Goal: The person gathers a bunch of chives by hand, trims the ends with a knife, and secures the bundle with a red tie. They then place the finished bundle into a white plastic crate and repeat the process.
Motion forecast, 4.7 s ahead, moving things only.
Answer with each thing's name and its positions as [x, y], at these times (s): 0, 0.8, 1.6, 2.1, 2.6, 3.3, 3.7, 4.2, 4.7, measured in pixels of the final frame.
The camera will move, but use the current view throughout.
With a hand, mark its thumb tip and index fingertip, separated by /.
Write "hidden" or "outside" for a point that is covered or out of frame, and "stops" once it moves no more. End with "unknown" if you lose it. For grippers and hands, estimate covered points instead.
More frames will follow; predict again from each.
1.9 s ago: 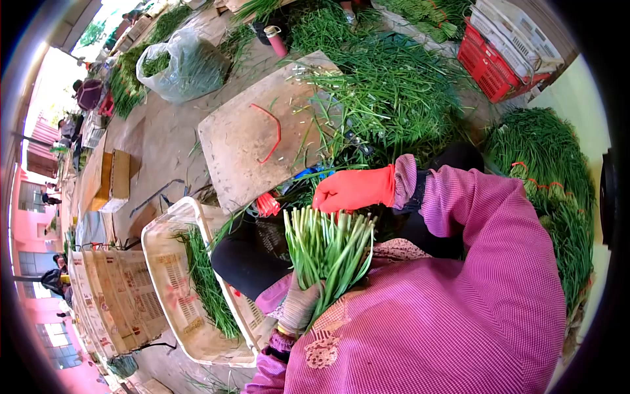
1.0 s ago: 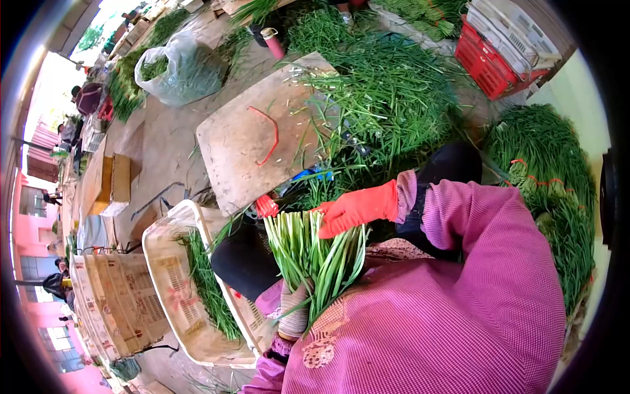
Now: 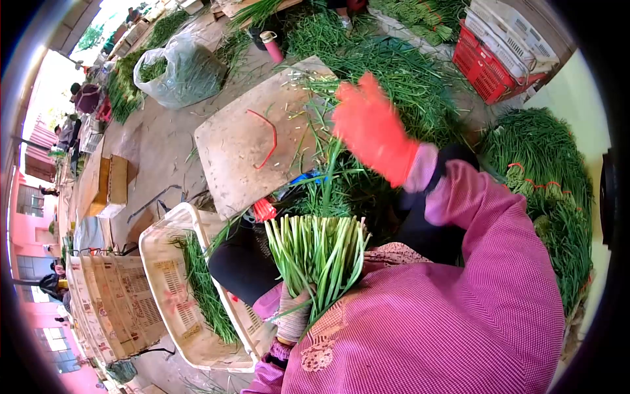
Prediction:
right hand: [346, 121]/[348, 125] [330, 171]/[338, 163] [336, 131]/[339, 122] [308, 187]/[312, 177] [296, 150]/[300, 136] [330, 95]/[335, 78] [303, 240]/[297, 232] [299, 192]/[310, 173] [303, 192]/[309, 188]

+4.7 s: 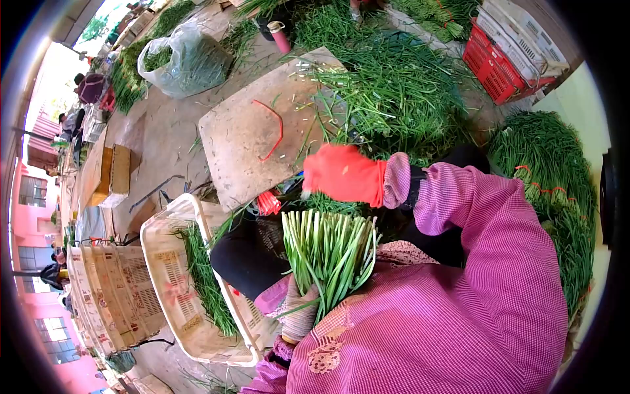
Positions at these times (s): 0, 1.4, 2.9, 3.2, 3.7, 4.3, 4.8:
bunch of green chives: [328, 256] [321, 259] [319, 259] [321, 258] [317, 257] [310, 264] [313, 261]
left hand: [316, 280]/[306, 262] [311, 278]/[311, 266] [299, 275]/[308, 269] [300, 271]/[311, 267] [314, 283]/[311, 263] [302, 283]/[308, 269] [298, 283]/[308, 271]
right hand: [310, 186]/[316, 183] [348, 227]/[323, 189] [349, 146]/[351, 143] [334, 228]/[334, 210] [319, 165]/[325, 162] [315, 244]/[338, 229] [355, 142]/[355, 140]

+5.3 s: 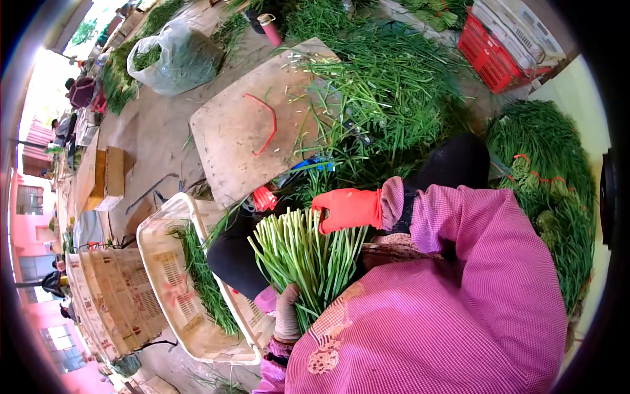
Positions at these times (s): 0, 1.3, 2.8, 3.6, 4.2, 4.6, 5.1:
right hand: [319, 226]/[319, 215] [311, 234]/[305, 227] [331, 212]/[334, 208] [344, 222]/[341, 217] [343, 211]/[345, 208] [333, 212]/[353, 207] [339, 212]/[352, 196]

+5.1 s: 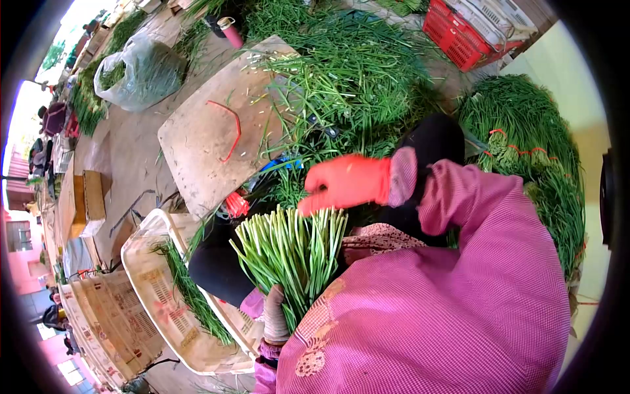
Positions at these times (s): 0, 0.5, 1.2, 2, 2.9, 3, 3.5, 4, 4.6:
bunch of green chives: [291, 256] [289, 258] [286, 259] [271, 267] [270, 247] [262, 238] [190, 153] [264, 214] [248, 217]
left hand: [276, 283]/[291, 268] [273, 285]/[288, 271] [267, 287]/[282, 273] [291, 303]/[262, 271] [294, 255]/[241, 236] [290, 248]/[230, 220] [276, 177]/[143, 114] [223, 203]/[235, 181] [216, 205]/[232, 171]
right hand: [306, 211]/[320, 191] [318, 115]/[319, 117] [331, 176]/[358, 172] [269, 250]/[246, 241] [242, 238]/[238, 229] [234, 224]/[226, 215] [104, 155]/[111, 97] [197, 183]/[186, 173] [232, 192]/[224, 168]

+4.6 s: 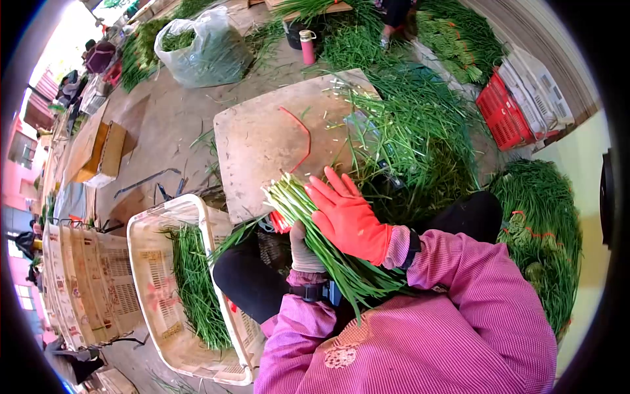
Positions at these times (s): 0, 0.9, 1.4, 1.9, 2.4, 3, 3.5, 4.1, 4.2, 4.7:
bunch of green chives: [323, 241] [338, 245] [338, 247] [338, 249] [336, 252] [337, 249] [335, 254] [356, 245] [358, 244] [360, 240]
left hand: [299, 220]/[313, 191] [312, 220]/[337, 201] [314, 221]/[340, 202] [313, 216]/[340, 206] [303, 231]/[339, 207] [305, 224]/[338, 199] [307, 224]/[332, 198] [330, 220]/[357, 205] [333, 220]/[361, 204] [346, 221]/[367, 217]
right hand: [317, 212]/[313, 185] [327, 160]/[344, 150] [345, 117]/[351, 115] [338, 142]/[342, 137] [338, 147]/[341, 144] [337, 189]/[344, 191] [395, 91]/[395, 82] [331, 197]/[321, 146] [335, 196]/[315, 160] [350, 110]/[355, 92]

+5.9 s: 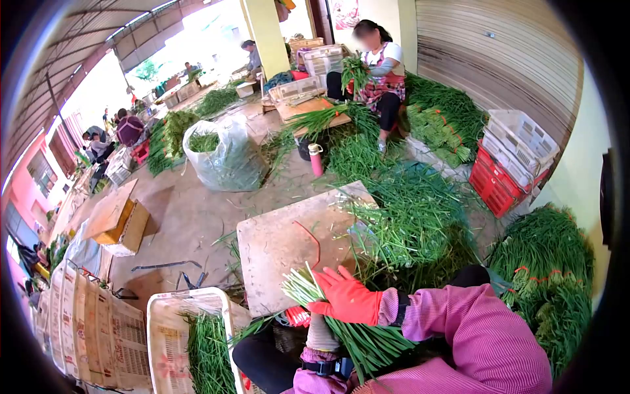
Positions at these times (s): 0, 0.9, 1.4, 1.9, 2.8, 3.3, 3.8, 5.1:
bunch of green chives: [349, 327] [259, 305] [205, 295] [215, 265] [279, 226] [293, 255] [287, 258] [296, 256]
red tie strip: [318, 244] [318, 244] [317, 242] [341, 283] [317, 251] [327, 264] stops
left hand: [312, 300]/[327, 285] [193, 286]/[206, 272] [140, 281]/[150, 256] [162, 247]/[171, 227] [282, 232]/[286, 214] [324, 268]/[312, 230] [323, 265]/[311, 232] [325, 262]/[310, 233]
right hand: [310, 309]/[317, 269] [373, 337]/[376, 334] [312, 251]/[324, 252] [323, 275]/[326, 277] [321, 259]/[320, 267] [352, 238]/[350, 248] [340, 239]/[338, 237] [340, 235]/[344, 240]

